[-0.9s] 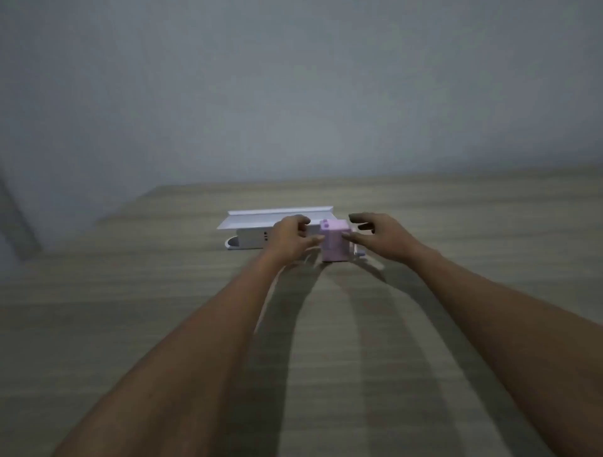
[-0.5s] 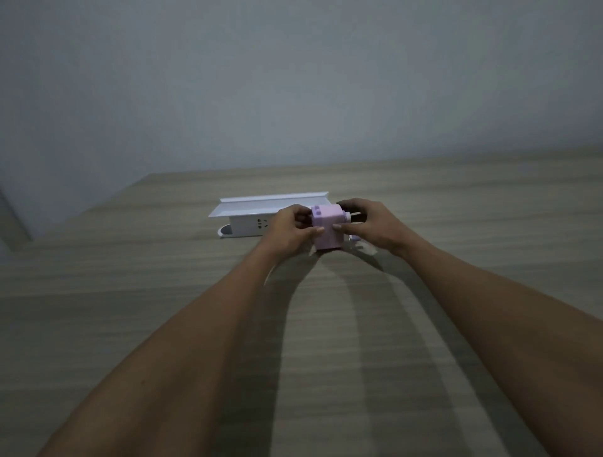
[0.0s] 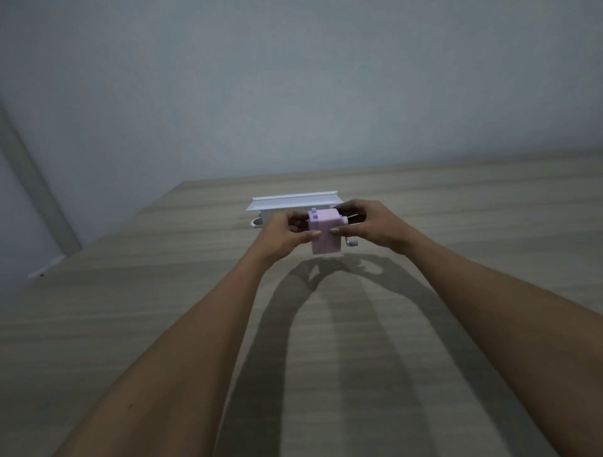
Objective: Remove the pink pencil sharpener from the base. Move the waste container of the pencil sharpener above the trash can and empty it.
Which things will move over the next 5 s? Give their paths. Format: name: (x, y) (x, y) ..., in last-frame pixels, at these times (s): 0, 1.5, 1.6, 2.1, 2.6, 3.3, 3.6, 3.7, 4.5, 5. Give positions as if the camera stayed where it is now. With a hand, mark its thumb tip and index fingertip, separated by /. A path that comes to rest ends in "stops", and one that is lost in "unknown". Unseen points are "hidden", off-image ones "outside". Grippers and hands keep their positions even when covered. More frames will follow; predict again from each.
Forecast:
pink pencil sharpener: (326, 230) (331, 276) stops
small pink waste container: (319, 244) (284, 292) (275, 279) (331, 214) (596, 225) outside outside outside outside outside
left hand: (317, 237)/(312, 221) (279, 305)/(268, 270) (271, 294)/(260, 259) (325, 232)/(309, 191) (597, 245)/(553, 215) outside outside outside outside outside
right hand: (337, 235)/(335, 213) (339, 290)/(341, 255) (335, 281)/(339, 246) (347, 232)/(348, 195) outside/(601, 204) outside outside outside outside unknown

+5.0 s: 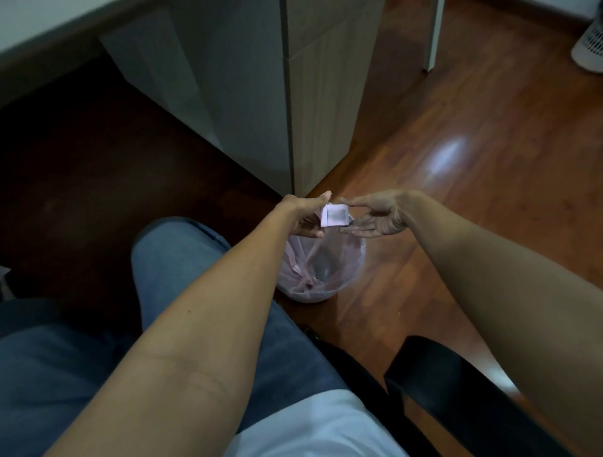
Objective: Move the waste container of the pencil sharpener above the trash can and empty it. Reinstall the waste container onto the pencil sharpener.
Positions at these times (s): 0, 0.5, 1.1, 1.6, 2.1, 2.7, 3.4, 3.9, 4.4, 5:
small pink waste container: (335, 216) (328, 202) (287, 120) outside hidden hidden outside outside outside outside
left hand: (335, 194)/(321, 218) (326, 200)/(314, 207) (287, 145)/(274, 113) outside unknown

